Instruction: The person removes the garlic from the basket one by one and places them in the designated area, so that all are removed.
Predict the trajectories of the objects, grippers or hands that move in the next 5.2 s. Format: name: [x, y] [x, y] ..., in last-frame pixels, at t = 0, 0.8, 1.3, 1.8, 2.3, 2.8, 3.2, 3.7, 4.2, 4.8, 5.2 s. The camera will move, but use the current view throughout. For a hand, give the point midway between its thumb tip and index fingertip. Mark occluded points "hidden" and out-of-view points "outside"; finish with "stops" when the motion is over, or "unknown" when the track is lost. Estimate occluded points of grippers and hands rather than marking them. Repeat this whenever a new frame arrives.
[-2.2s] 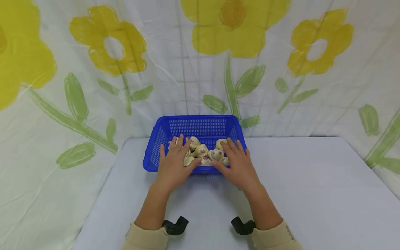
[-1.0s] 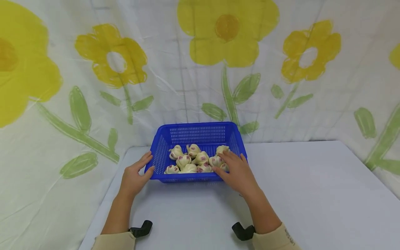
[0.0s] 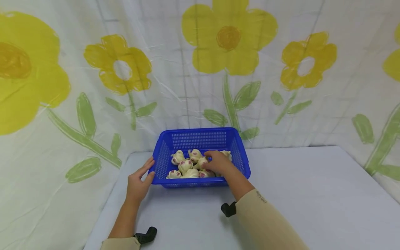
white garlic bulb with purple marks: [202, 163] [200, 163] [197, 161] [190, 163] [189, 163] [194, 164] [192, 161] [190, 150] [202, 146] [216, 150] [220, 149]
right hand: [200, 160] [196, 162] [195, 160] [194, 161] [186, 165] [191, 164] [189, 159] [188, 149] [202, 145] [216, 150] [220, 148]

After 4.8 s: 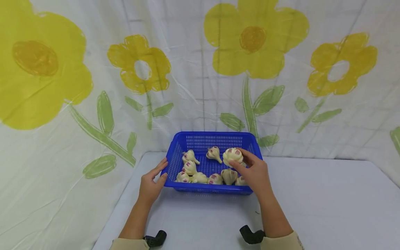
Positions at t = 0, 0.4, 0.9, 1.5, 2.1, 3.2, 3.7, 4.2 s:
white garlic bulb with purple marks: [233, 157] [238, 156] [240, 155] [260, 147] [277, 155] [284, 167] stops
right hand: [232, 156] [236, 154] [239, 153] [261, 147] [279, 155] [285, 167] stops

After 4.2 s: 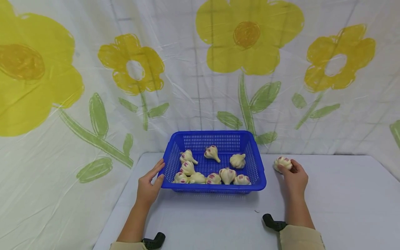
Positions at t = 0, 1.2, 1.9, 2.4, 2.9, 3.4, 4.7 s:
right hand: [284, 163] [273, 145] [234, 152] [224, 164] [223, 170] [223, 174] [223, 176]

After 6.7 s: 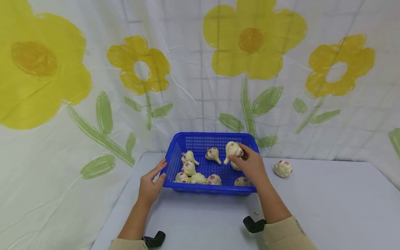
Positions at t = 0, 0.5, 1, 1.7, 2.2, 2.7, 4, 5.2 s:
white garlic bulb with long stem: [233, 151] [239, 149] [263, 147] [305, 159] [305, 168] [302, 170] [296, 169] hidden
right hand: [231, 149] [238, 148] [263, 145] [305, 157] [305, 166] [302, 168] [297, 169] unknown

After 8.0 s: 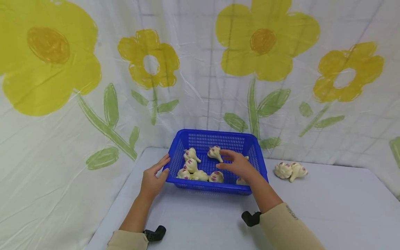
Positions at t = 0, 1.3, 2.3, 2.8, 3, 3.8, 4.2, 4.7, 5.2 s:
white garlic bulb with purple marks: [216, 177] [217, 178] [216, 177] [216, 171] [216, 170] [216, 165] [217, 161] [217, 155] [225, 153]
right hand: [215, 158] [213, 176] [214, 177] [213, 172] [213, 170] [213, 166] [214, 162] [214, 157] [222, 155]

